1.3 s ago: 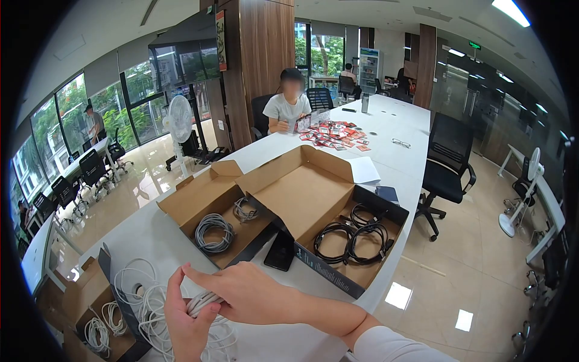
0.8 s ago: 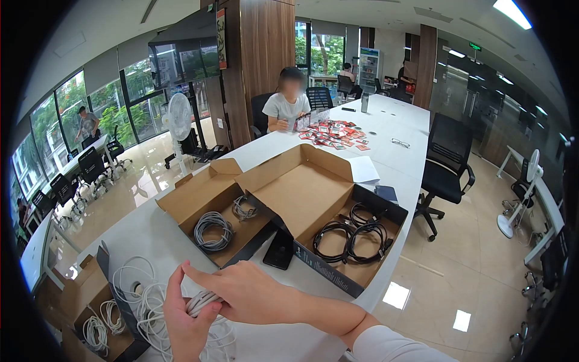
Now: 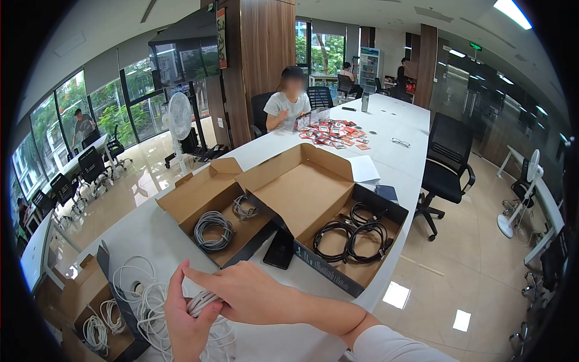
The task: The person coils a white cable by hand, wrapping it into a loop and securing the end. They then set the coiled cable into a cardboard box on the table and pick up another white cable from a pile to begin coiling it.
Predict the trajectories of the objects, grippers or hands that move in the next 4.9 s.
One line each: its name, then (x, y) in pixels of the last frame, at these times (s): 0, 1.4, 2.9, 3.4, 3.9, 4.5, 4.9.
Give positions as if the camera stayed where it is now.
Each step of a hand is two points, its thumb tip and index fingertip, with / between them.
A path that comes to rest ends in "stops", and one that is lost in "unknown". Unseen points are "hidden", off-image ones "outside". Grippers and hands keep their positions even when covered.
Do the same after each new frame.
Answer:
thick white ethernet cable: (204, 303) (205, 304) (207, 308) (208, 307) (209, 304) (230, 251) (223, 255)
left hand: (218, 299)/(186, 263) (221, 303)/(190, 264) (213, 308)/(179, 257) (216, 309)/(185, 258) (217, 304)/(179, 258) (193, 298)/(198, 281) (168, 287)/(179, 270)
right hand: (222, 304)/(190, 267) (227, 305)/(205, 292) (225, 308)/(203, 290) (226, 308)/(205, 290) (224, 302)/(206, 287) (247, 237)/(231, 223) (246, 243)/(225, 230)

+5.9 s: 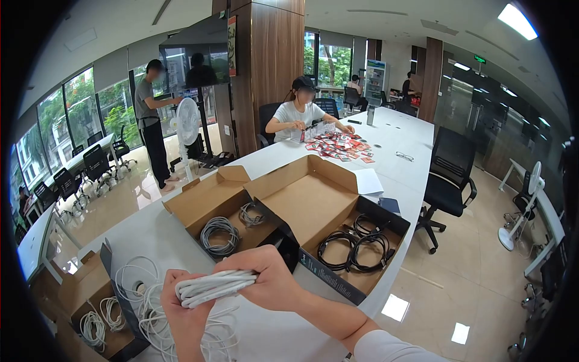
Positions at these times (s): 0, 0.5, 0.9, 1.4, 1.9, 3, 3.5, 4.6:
thick white ethernet cable: (215, 288) (209, 294) (204, 286) (149, 274) (148, 273) (186, 275) (191, 276) (157, 269)
left hand: (216, 295)/(204, 281) (190, 291)/(189, 273) (185, 291)/(188, 293) (129, 280)/(135, 286) (130, 282)/(135, 287) (167, 286)/(185, 290) (178, 296)/(193, 299) (133, 281)/(144, 280)
right hand: (230, 281)/(216, 271) (223, 291)/(208, 279) (220, 291)/(200, 263) (197, 300)/(199, 239) (205, 295)/(198, 279) (201, 278)/(204, 263) (198, 283)/(206, 262) (194, 309)/(173, 283)

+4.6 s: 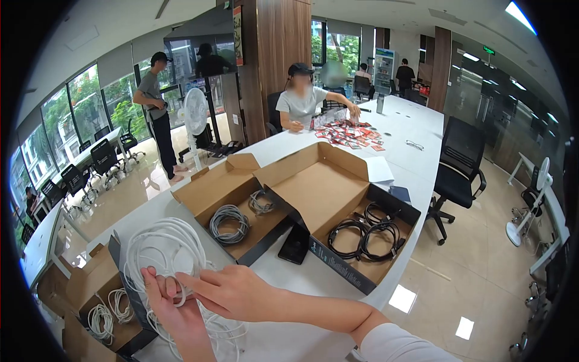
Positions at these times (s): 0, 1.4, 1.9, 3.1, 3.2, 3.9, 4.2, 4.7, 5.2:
thick white ethernet cable: (165, 258) (188, 260) (194, 262) (155, 261) (158, 260) (164, 261) (165, 261) (171, 261) (184, 263)
left hand: (139, 271)/(151, 270) (165, 279)/(177, 277) (174, 275)/(187, 276) (132, 271)/(135, 270) (136, 271)/(140, 270) (141, 268)/(145, 269) (142, 267)/(144, 269) (146, 260)/(149, 263) (161, 257)/(170, 261)
right hand: (202, 298)/(180, 272) (212, 302)/(203, 289) (215, 298)/(202, 282) (199, 296)/(186, 259) (196, 296)/(189, 253) (218, 290)/(201, 262) (226, 280)/(212, 262) (229, 257)/(221, 248) (230, 282)/(231, 271)

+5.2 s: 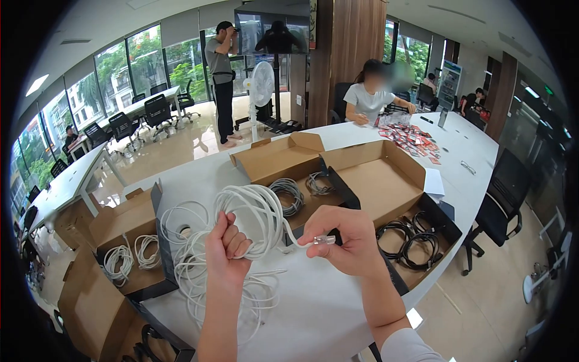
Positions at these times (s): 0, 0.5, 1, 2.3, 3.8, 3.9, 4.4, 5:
thick white ethernet cable: (251, 222) (273, 236) (260, 231) (288, 241) (276, 240) (277, 240) (274, 239) (271, 235)
left hand: (220, 212)/(229, 218) (242, 219)/(255, 216) (212, 210)/(245, 216) (249, 224)/(279, 231) (234, 213)/(262, 221) (234, 214)/(262, 222) (233, 214)/(258, 218) (228, 212)/(247, 218)
right hand: (302, 249)/(309, 238) (369, 196)/(326, 195) (292, 237)/(275, 209) (295, 234)/(285, 209) (281, 232)/(278, 230) (281, 234)/(276, 228) (280, 221)/(271, 209) (297, 212)/(306, 177)

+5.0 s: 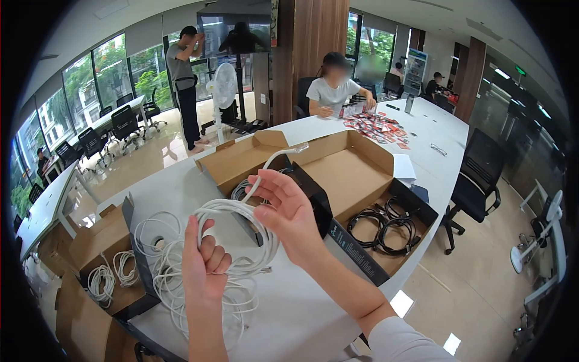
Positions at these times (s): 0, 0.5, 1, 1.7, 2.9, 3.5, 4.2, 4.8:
thick white ethernet cable: (233, 237) (226, 238) (228, 240) (229, 241) (228, 242) (228, 242) (264, 238) (208, 222)
left hand: (190, 218)/(209, 222) (180, 221)/(202, 225) (179, 226)/(204, 226) (198, 236)/(219, 229) (200, 242)/(215, 237) (189, 237)/(210, 231) (280, 283)/(265, 241) (177, 254)/(181, 208)
right hand: (255, 211)/(261, 174) (256, 224)/(241, 209) (242, 243)/(241, 229) (245, 223)/(244, 198) (244, 238)/(244, 220) (249, 233)/(241, 227) (261, 218)/(259, 197) (283, 185)/(274, 170)

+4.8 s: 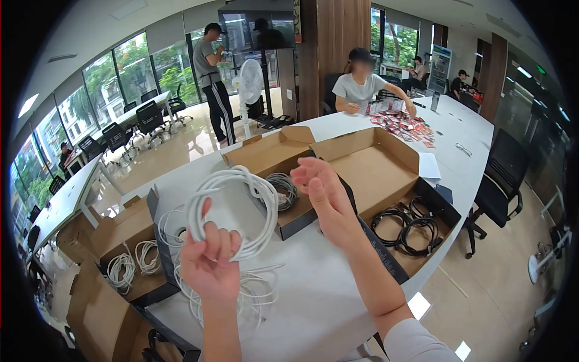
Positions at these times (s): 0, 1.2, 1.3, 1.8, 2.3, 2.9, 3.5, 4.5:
thick white ethernet cable: (233, 214) (251, 202) (252, 201) (249, 200) (245, 202) (260, 201) (267, 198) (271, 198)
left hand: (201, 244)/(207, 200) (204, 221)/(223, 199) (208, 220)/(225, 199) (212, 228)/(219, 201) (222, 236)/(218, 208) (229, 233)/(227, 212) (263, 238)/(241, 208) (262, 238)/(244, 215)
right hand: (310, 180)/(300, 165) (309, 232)/(267, 199) (308, 229)/(270, 189) (302, 205)/(275, 203) (298, 199)/(266, 188) (309, 198)/(280, 180) (313, 192)/(287, 176) (318, 189)/(289, 174)

